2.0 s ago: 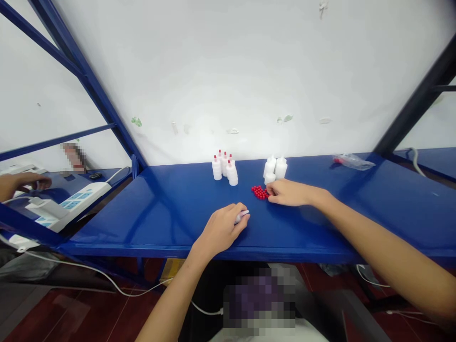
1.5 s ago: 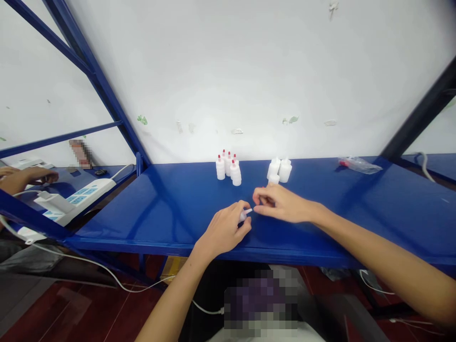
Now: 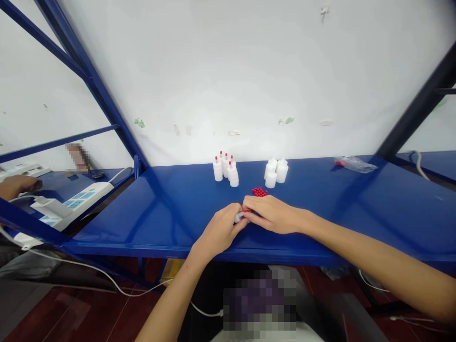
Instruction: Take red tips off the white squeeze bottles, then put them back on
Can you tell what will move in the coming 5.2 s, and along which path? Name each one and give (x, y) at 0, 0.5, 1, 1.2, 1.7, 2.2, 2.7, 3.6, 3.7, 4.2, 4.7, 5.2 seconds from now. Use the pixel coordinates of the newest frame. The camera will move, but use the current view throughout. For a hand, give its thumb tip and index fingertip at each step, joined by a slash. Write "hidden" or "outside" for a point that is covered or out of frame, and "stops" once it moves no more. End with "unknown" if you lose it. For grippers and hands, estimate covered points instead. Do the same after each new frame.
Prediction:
white squeeze bottle: (239, 218) (240, 216) (240, 216) (241, 213) (278, 167) (280, 167) hidden hidden hidden hidden hidden hidden
white squeeze bottle: (233, 176) (233, 176) (233, 176) (233, 176) (233, 176) (233, 176) (237, 184) (252, 197) (250, 194) (238, 186) stops
left hand: (248, 218)/(241, 223) (246, 215)/(245, 216) (246, 216)/(246, 215) (244, 216)/(248, 203) (250, 217)/(249, 212) (232, 175)/(229, 179) (239, 177)/(235, 174) (257, 200)/(256, 199) (253, 194)/(254, 191) (247, 188)/(240, 192) stops
right hand: (246, 216)/(252, 217) (267, 191)/(275, 195) (273, 196)/(276, 198) (259, 201)/(264, 202) (278, 165)/(285, 174) (279, 164)/(281, 173) (264, 184)/(277, 189) (258, 191)/(266, 200) (261, 185)/(270, 197) (274, 192)/(276, 196) (274, 198)/(275, 200) (269, 192)/(271, 195)

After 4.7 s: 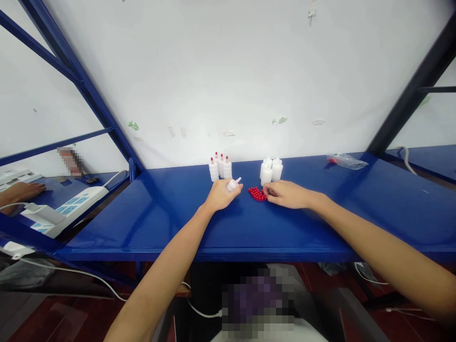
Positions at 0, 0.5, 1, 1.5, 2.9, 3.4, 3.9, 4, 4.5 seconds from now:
white squeeze bottle: (232, 185) (234, 186) (243, 193) (244, 193) (234, 188) (249, 195) (235, 183) (229, 181) (234, 187)
left hand: (242, 185)/(234, 193) (243, 187)/(236, 193) (251, 197)/(242, 196) (255, 200)/(242, 197) (244, 187)/(237, 189) (253, 196)/(249, 192) (238, 184)/(240, 180) (232, 181)/(234, 179) (238, 187)/(238, 185)
right hand: (269, 197)/(270, 199) (264, 192)/(267, 195) (255, 193)/(256, 196) (261, 186)/(263, 192) (272, 182)/(266, 183) (254, 193)/(259, 200) (262, 181)/(275, 194) (265, 184)/(276, 194) (267, 198)/(268, 200)

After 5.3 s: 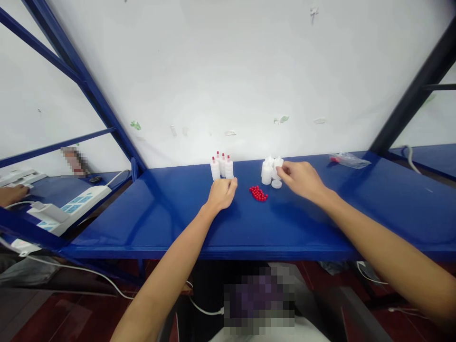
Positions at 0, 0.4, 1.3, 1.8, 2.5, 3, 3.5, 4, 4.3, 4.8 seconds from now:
white squeeze bottle: (231, 186) (232, 190) (248, 195) (237, 186) (240, 190) (246, 182) (247, 194) (236, 190) (241, 185) (250, 195)
white nozzle cap: hidden hidden hidden hidden hidden hidden (259, 185) (277, 173) (277, 175) hidden
left hand: (236, 178)/(233, 195) (234, 185)/(234, 198) (252, 196)/(251, 196) (241, 186)/(241, 182) (244, 191)/(244, 189) (250, 188)/(252, 177) (255, 194)/(258, 179) (239, 188)/(245, 188) (247, 185)/(248, 178) (255, 196)/(253, 193)
right hand: (278, 168)/(284, 178) (276, 169)/(283, 179) (255, 191)/(261, 197) (271, 191)/(274, 193) (268, 195)/(269, 197) (272, 171)/(273, 179) (263, 180)/(265, 186) (276, 171)/(284, 175) (276, 177)/(284, 178) (257, 191)/(259, 193)

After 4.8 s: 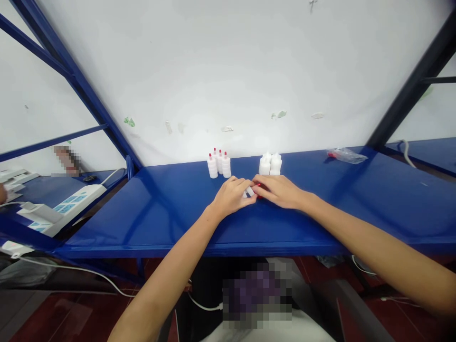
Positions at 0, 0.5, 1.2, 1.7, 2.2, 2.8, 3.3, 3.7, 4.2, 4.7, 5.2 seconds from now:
white squeeze bottle: (249, 192) (248, 190) (245, 194) (234, 189) (233, 191) (238, 187) (238, 184) (243, 187) (248, 189) (237, 182) (237, 183)
white nozzle cap: hidden hidden hidden hidden hidden (250, 184) (277, 163) hidden hidden hidden hidden
left hand: (254, 193)/(252, 190) (248, 185)/(248, 187) (244, 188)/(243, 196) (236, 184)/(237, 195) (234, 186)/(234, 197) (241, 181)/(246, 182) (244, 182)/(246, 187) (252, 191)/(249, 185) (257, 194)/(256, 190) (244, 182)/(241, 184) (244, 181)/(242, 187)
right hand: (255, 188)/(257, 189) (254, 180)/(261, 194) (256, 193)/(263, 200) (266, 188)/(270, 190) (267, 192)/(264, 194) (259, 181)/(260, 188) (279, 159)/(282, 168) (263, 174)/(269, 182) (256, 186)/(261, 192) (269, 191)/(273, 193) (265, 185)/(262, 188)

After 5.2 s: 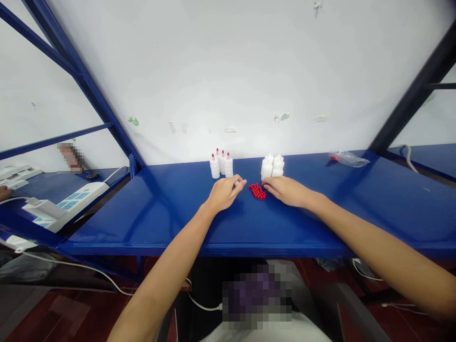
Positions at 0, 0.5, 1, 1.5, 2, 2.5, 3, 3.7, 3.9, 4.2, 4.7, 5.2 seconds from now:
white squeeze bottle: (239, 183) (239, 184) (238, 185) (241, 184) (248, 186) (284, 162) (283, 163) hidden hidden hidden hidden hidden
white squeeze bottle: (214, 168) (214, 168) (214, 168) (214, 168) (214, 168) (213, 167) (213, 168) (222, 177) (235, 182) (247, 191) (239, 184) (238, 185)
left hand: (246, 182)/(243, 188) (246, 182)/(243, 187) (247, 182)/(244, 188) (250, 185)/(245, 185) (258, 193)/(252, 183) (217, 168)/(210, 157) (217, 169)/(211, 161) (227, 180)/(228, 174) (237, 188)/(241, 182) (251, 194)/(248, 191) (243, 185)/(245, 177) (247, 188)/(243, 183)
right hand: (266, 186)/(263, 189) (272, 190)/(270, 191) (269, 191)/(264, 191) (266, 191)/(258, 185) (256, 185)/(256, 190) (287, 159)/(286, 164) (284, 162)/(286, 171) (266, 179)/(262, 179) (266, 179)/(266, 175) (254, 191)/(256, 192) (267, 178)/(270, 187) (266, 189)/(265, 190)

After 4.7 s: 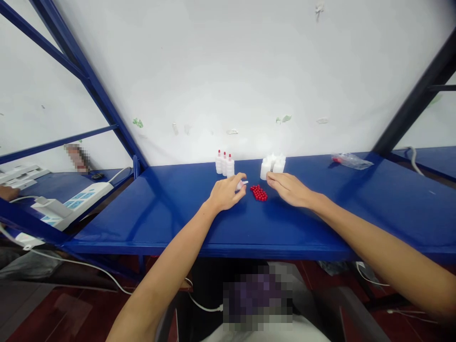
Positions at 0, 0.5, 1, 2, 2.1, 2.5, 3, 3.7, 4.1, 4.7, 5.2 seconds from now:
left hand: (245, 187)/(246, 179) (248, 189)/(244, 184) (251, 191)/(246, 185) (244, 183)/(242, 183) (245, 184)/(243, 181) (255, 193)/(253, 186) (248, 186)/(248, 179) (248, 187)/(245, 183) (253, 190)/(249, 183) (244, 181)/(244, 186) (251, 192)/(252, 189)
right hand: (268, 180)/(271, 188) (267, 191)/(267, 192) (269, 190)/(263, 191) (270, 179)/(272, 182) (270, 179)/(270, 181) (257, 191)/(258, 189) (268, 175)/(274, 185) (266, 191)/(263, 192) (262, 182)/(260, 185) (273, 172)/(274, 178) (255, 188)/(258, 193)

